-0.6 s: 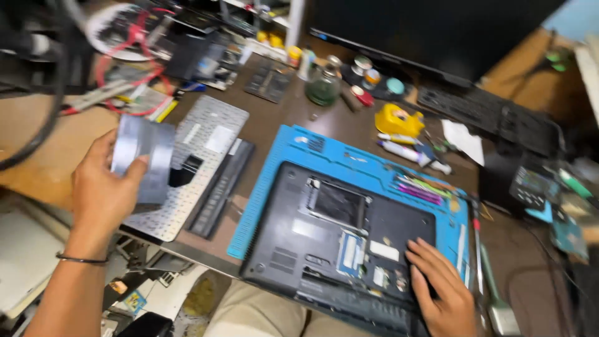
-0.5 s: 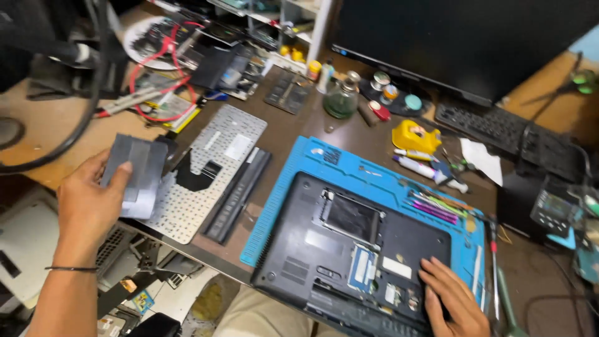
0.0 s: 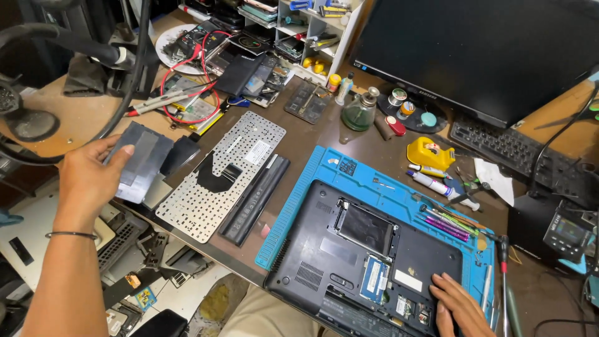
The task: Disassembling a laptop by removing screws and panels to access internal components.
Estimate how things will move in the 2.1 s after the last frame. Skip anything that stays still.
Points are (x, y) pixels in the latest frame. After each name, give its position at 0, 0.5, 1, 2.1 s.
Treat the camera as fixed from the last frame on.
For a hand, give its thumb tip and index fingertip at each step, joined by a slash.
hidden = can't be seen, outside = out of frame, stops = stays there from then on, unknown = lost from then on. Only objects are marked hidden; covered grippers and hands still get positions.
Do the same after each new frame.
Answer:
black laptop cover panel with foil lining: (139, 161) (135, 159) (156, 147) hidden
left hand: (130, 147)/(121, 137) (130, 148)/(123, 136) (175, 171)/(157, 146) (328, 266)/(336, 233)
right hand: (440, 307)/(426, 282) (441, 304)/(429, 283) (442, 304)/(429, 284) (498, 324)/(492, 305)

